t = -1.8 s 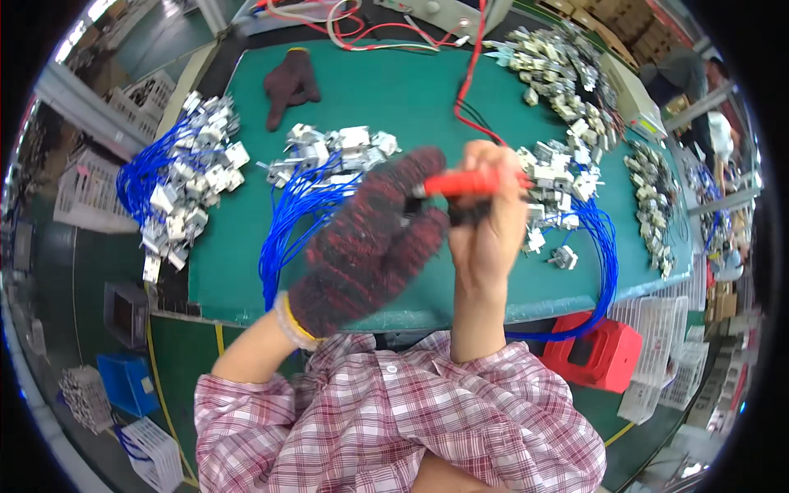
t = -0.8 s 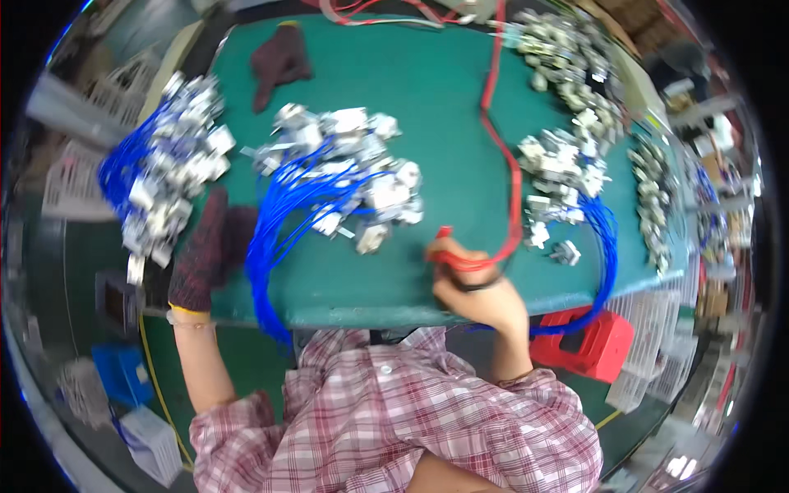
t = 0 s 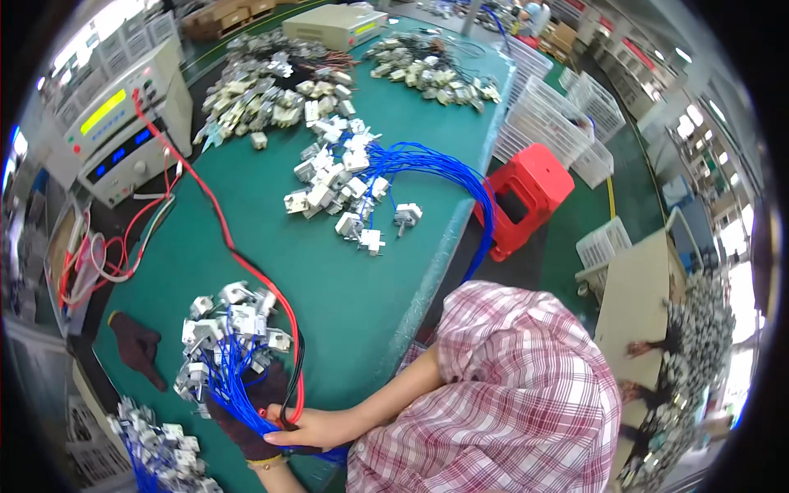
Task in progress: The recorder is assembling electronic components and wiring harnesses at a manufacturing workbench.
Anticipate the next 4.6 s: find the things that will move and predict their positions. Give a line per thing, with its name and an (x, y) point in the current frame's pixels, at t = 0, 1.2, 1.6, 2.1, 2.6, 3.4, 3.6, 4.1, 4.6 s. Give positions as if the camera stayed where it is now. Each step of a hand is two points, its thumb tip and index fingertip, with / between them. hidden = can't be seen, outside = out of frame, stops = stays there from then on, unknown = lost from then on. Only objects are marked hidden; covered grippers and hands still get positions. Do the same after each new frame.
red and black test clips: (279, 417) (291, 395) (322, 321) (164, 375) (234, 409) (231, 425) stops
bundle of blue-wired thermostats: (232, 364) (212, 370) (228, 369) stops
white thermostat with blue wire: hidden hidden (196, 366) (214, 428) (239, 442) (239, 443) (241, 443) (236, 448) (238, 449)
left hand: (209, 402)/(236, 366) (273, 411)/(256, 404) (193, 356)/(183, 365) (225, 411)/(206, 410) (243, 450)/(227, 439) (251, 439)/(225, 435) (259, 429)/(228, 430) (254, 433)/(222, 434) (248, 457)/(227, 437)
right hand: (262, 433)/(262, 426) (303, 411)/(274, 406) (325, 329)/(309, 326) (136, 372)/(132, 375) (233, 405)/(216, 405) (226, 428)/(215, 424) (237, 435)/(226, 437) (228, 432)/(219, 431) (232, 433)/(220, 432)

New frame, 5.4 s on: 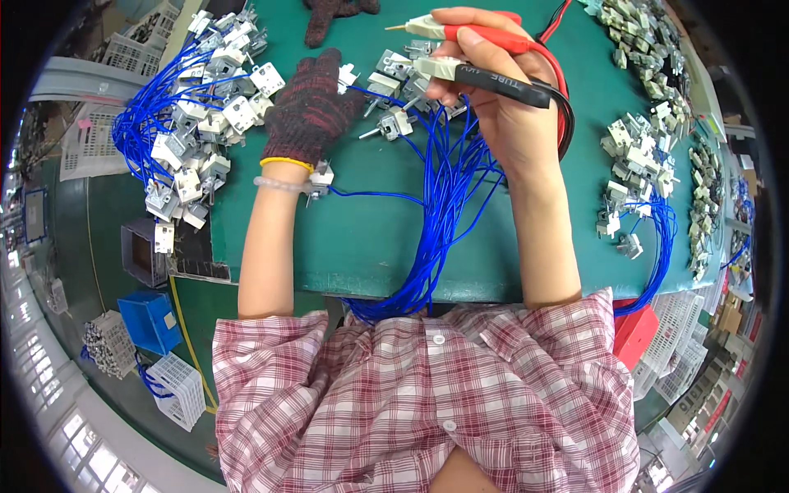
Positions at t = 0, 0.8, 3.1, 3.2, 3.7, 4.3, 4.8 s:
red and black test clips: (462, 52) (333, 141) (347, 158) (340, 162) (453, 36) (422, 74) (408, 130)
white thermostat with blue wire: (346, 78) (304, 169) (320, 182) (322, 185) (318, 222) hidden hidden
white thermostat with blue wire: (394, 123) (394, 123) (394, 123) (394, 123) (394, 123) (408, 131) (340, 161)
left hand: (353, 85)/(330, 53) (341, 180)/(293, 144) (346, 186)/(308, 153) (350, 188)/(311, 155) (331, 237)/(319, 201) (400, 148)/(399, 117) (370, 183)/(322, 125)
right hand: (476, 34)/(439, 17) (312, 140)/(307, 133) (322, 175)/(321, 151) (318, 175)/(312, 152) (431, 24)/(405, 20) (401, 71)/(398, 56) (393, 125)/(374, 127)

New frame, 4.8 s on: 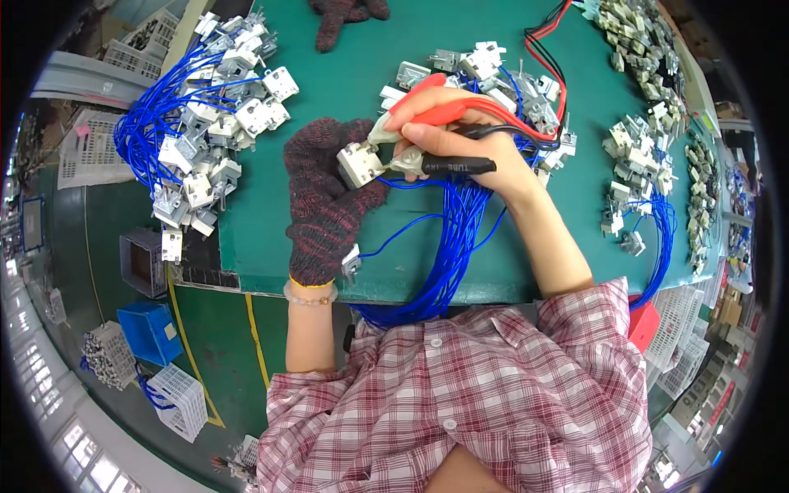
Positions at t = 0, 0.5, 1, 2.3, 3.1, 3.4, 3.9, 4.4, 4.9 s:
red and black test clips: (429, 133) (416, 142) (407, 152) (433, 79) (409, 110) (408, 114) (411, 117) (461, 57) (500, 46)
white thermostat with blue wire: (360, 164) (361, 166) (361, 171) (375, 171) stops
white thermostat with blue wire: (393, 97) (393, 97) (393, 97) (345, 112) (357, 131) (359, 133) (361, 134) hidden hidden
left hand: (384, 188)/(337, 129) (389, 195)/(341, 135) (384, 194)/(344, 138) (362, 129)/(348, 93) (374, 161)/(349, 102) (376, 159)/(354, 103) (383, 149)/(360, 104) (380, 180)/(380, 160) (401, 152)/(398, 114)
right hand: (415, 128)/(394, 130) (400, 154)/(384, 137) (393, 164)/(376, 149) (413, 79)/(407, 71) (394, 119)/(377, 104) (393, 120)/(378, 106) (395, 116)/(381, 104) (445, 39)/(437, 34) (499, 28)/(486, 20)

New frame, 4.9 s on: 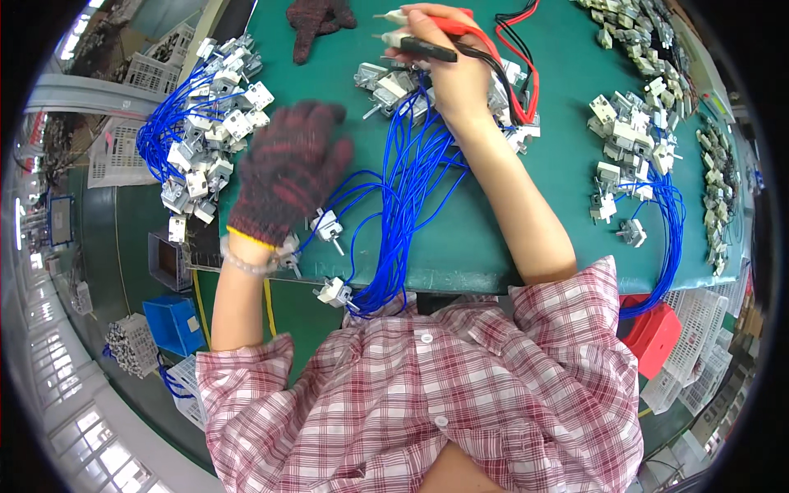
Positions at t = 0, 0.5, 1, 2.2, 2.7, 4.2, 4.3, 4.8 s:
red and black test clips: (425, 33) (529, 2) outside (316, 158) (329, 153) (591, 30) (493, 24) (308, 148)
white thermostat with blue wire: hidden hidden hidden hidden hidden (349, 20) (281, 61) (262, 173)
left hand: (347, 147)/(341, 113) (419, 102)/(409, 65) (411, 73)/(407, 43) (320, 199)/(218, 131) (313, 181)/(248, 119) (364, 59)/(362, 0) (315, 91)/(289, 33) (306, 206)/(252, 124)
right hand: (416, 16)/(409, 12) outside outside (302, 170)/(283, 145) (306, 175)/(288, 149) outside (470, 1)/outside (291, 149)/(270, 142)

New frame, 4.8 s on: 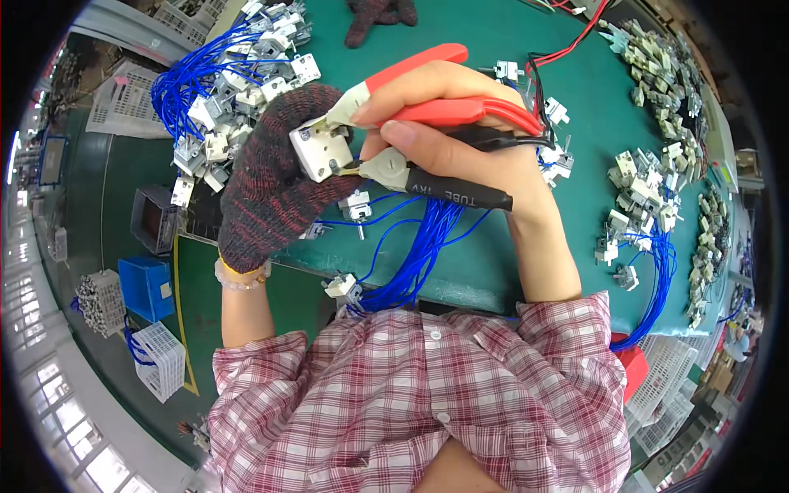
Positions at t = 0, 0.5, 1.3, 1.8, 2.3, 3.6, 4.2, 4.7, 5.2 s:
red and black test clips: (413, 142) (435, 152) (416, 152) (401, 148) (399, 146) (702, 138) (693, 116) (553, 130) (543, 151)
white thermostat with blue wire: (322, 149) (339, 156) (331, 153) (329, 154) (328, 152) (282, 202) stops
white thermostat with blue wire: (505, 71) (505, 71) (505, 71) (505, 71) (505, 71) (505, 71) (499, 18) (415, 119) (423, 141)
left hand: (357, 196)/(317, 93) (375, 199)/(343, 96) (365, 183)/(341, 103) (353, 180)/(331, 109) (352, 181)/(327, 109) (379, 103)/(375, 61) (490, 45)/(504, 11) (457, 160)/outside (452, 156)/outside
right hand: (395, 138)/(370, 121) (411, 164)/(395, 142) (386, 165)/(378, 140) (367, 155)/(351, 132) (363, 147)/(358, 125) (718, 127)/(700, 96) (705, 99)/(683, 78) (539, 90)/(496, 75) (525, 158)/(497, 118)

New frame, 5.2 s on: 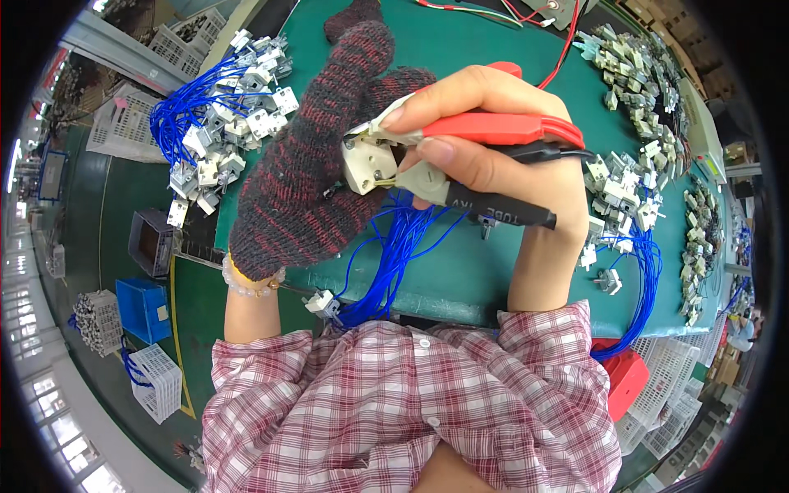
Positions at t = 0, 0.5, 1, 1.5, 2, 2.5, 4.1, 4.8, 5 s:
red and black test clips: (450, 154) (450, 158) (430, 154) (680, 115) (674, 107) (486, 96) (452, 131) (434, 153) (433, 146)
white thermostat with blue wire: (369, 161) (368, 163) (348, 173) (297, 195) (297, 195) hidden hidden hidden hidden
white thermostat with blue wire: hidden hidden hidden (472, 112) (462, 85) (367, 85) (361, 130) (346, 149) (347, 147)
left hand: (391, 172)/(334, 35) (386, 181)/(324, 46) (365, 194)/(308, 62) (318, 135)/(323, 100) (446, 104)/(458, 82) (377, 138)/(376, 26) (377, 172)/(366, 74) (360, 181)/(345, 85) (367, 175)/(351, 82)
right hand: (431, 162)/(408, 133) (417, 160)/(402, 132) (425, 160)/(403, 117) (703, 135)/(675, 81) (679, 97)/(657, 67) (474, 54)/(438, 46) (423, 126)/(409, 99) (397, 140)/(392, 113) (398, 135)/(386, 104)

